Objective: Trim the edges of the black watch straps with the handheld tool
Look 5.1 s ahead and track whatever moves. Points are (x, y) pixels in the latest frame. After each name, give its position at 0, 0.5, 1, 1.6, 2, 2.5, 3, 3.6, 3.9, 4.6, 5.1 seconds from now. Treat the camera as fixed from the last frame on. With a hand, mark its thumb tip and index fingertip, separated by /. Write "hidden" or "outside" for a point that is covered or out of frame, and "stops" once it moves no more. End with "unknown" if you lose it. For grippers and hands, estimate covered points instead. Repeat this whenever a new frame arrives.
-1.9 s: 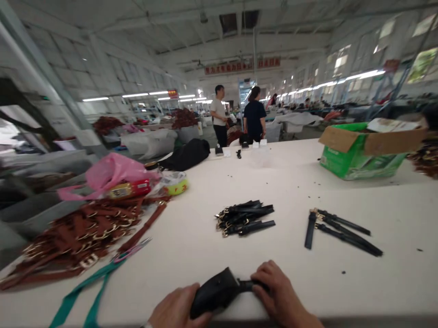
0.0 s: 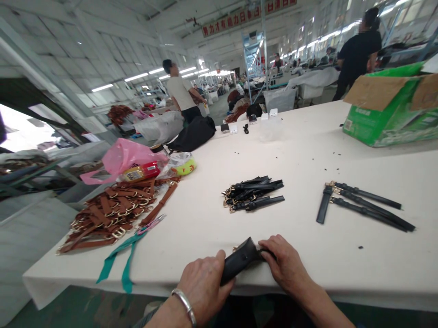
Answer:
black handheld electric trimmer: (238, 261) (220, 259) (231, 263) (232, 259) (240, 251) (238, 258) (221, 259) (214, 258) (225, 245) (223, 277) (227, 274)
black strap with gold buckle: (262, 253) (260, 255) (262, 255) (263, 254) (265, 254) (263, 254) (260, 255) (257, 257) (255, 256) (265, 261) (264, 261)
left hand: (229, 278)/(224, 268) (213, 277)/(206, 273) (224, 281)/(218, 273) (224, 279)/(219, 270) (232, 270)/(226, 261) (230, 274)/(224, 266) (212, 272)/(205, 269) (208, 276)/(201, 273) (220, 263)/(212, 259) (210, 296)/(206, 287) (218, 291)/(213, 284)
right hand: (266, 253)/(259, 249) (266, 254)/(260, 251) (266, 254)/(261, 254) (267, 251)/(262, 254) (268, 252)/(262, 252) (267, 252)/(263, 255) (268, 255)/(264, 256) (262, 257)/(258, 254) (262, 258)/(259, 258) (266, 266)/(262, 271) (270, 265)/(266, 268)

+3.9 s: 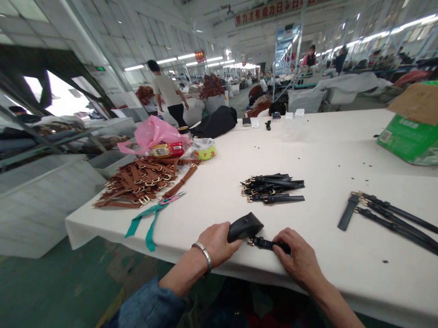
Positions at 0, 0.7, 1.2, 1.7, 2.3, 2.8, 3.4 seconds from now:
black handheld electric trimmer: (244, 228) (242, 255) (245, 253) (258, 241) (262, 248) (236, 245) (243, 257)
black strap with gold buckle: (270, 244) (281, 251) (281, 251) (285, 250) (288, 248) (278, 252) (282, 252)
left hand: (238, 242)/(230, 238) (231, 267)/(226, 260) (237, 266)/(231, 259) (249, 252)/(240, 245) (257, 258)/(247, 250) (230, 260)/(223, 257) (234, 269)/(230, 260)
right hand: (277, 248)/(275, 247) (282, 255)/(277, 259) (285, 255)/(282, 257) (288, 257)/(287, 253) (290, 258)/(283, 240) (293, 261)/(279, 246) (287, 259)/(277, 249)

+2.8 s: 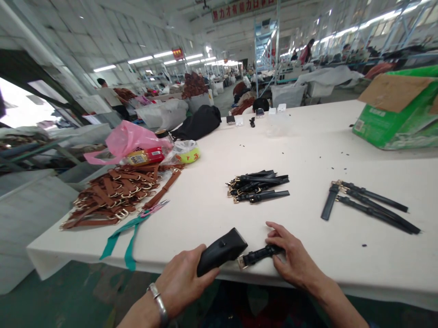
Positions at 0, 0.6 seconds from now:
black handheld electric trimmer: (222, 251) (229, 264)
left hand: (215, 269)/(209, 266) (219, 279)/(216, 269)

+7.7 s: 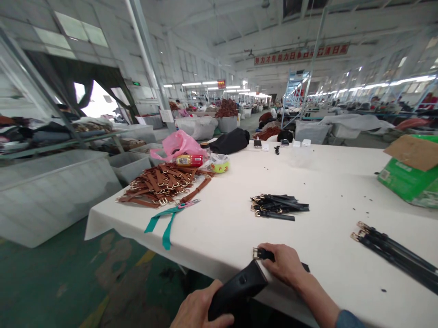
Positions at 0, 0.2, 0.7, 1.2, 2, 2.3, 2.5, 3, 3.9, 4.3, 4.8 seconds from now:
black handheld electric trimmer: (238, 289) (239, 287) (243, 271) (236, 268) (247, 256) (248, 255) (249, 258) (252, 259) (251, 259) (260, 262) (257, 262)
black strap with gold buckle: (279, 260) (286, 263) (288, 259) (287, 259) (291, 260) (291, 262) (291, 262) (292, 263) stops
left hand: (229, 318)/(225, 296) (231, 313)/(226, 295) (235, 293)/(231, 280) (230, 288)/(227, 279) (239, 269)/(234, 261) (240, 268)/(235, 261) (239, 270)/(236, 262) (242, 272)/(238, 262) (241, 272)/(237, 264) (250, 274)/(245, 263) (249, 272)/(244, 264)
right hand: (267, 259)/(258, 249) (271, 264)/(264, 249) (271, 258)/(265, 259) (264, 257)/(263, 260) (279, 265)/(272, 256) (278, 265)/(272, 256) (278, 266)/(273, 258) (280, 267)/(275, 259) (291, 271)/(284, 263) (291, 270)/(283, 263) (291, 269)/(288, 262)

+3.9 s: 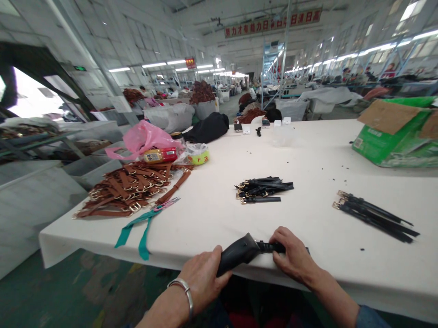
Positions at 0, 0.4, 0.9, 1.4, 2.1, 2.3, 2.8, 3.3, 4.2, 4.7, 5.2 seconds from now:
black handheld electric trimmer: (237, 253) (247, 255) (244, 255) (252, 241) (248, 241) (253, 238) (259, 238) (266, 238) (252, 237) (242, 242) (240, 250)
left hand: (227, 271)/(223, 262) (237, 271)/(232, 259) (235, 269)/(230, 261) (243, 256)/(234, 249) (239, 253)/(233, 244) (245, 250)/(240, 240) (249, 248)/(246, 238) (251, 247)/(247, 237) (244, 248)/(237, 242) (234, 256)/(229, 248) (229, 265)/(224, 256)

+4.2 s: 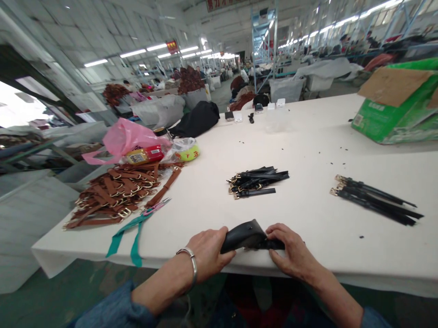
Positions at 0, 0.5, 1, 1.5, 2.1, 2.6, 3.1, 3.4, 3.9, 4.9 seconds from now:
black handheld electric trimmer: (242, 237) (232, 243) (230, 252) (229, 254) (225, 239) (237, 260) (240, 258) (250, 249) (251, 248) (247, 255)
left hand: (233, 251)/(227, 244) (223, 261)/(219, 251) (219, 271)/(214, 260) (219, 273)/(215, 262) (216, 259)/(210, 254) (224, 281)/(221, 266) (226, 276)/(222, 263) (239, 266)/(232, 255) (242, 262)/(235, 252) (234, 271)/(229, 261)
right hand: (276, 251)/(269, 242) (274, 248)/(268, 241) (270, 247)/(266, 242) (271, 248)/(266, 243) (272, 248)/(267, 248) (277, 257)/(273, 256) (283, 259)/(277, 254) stops

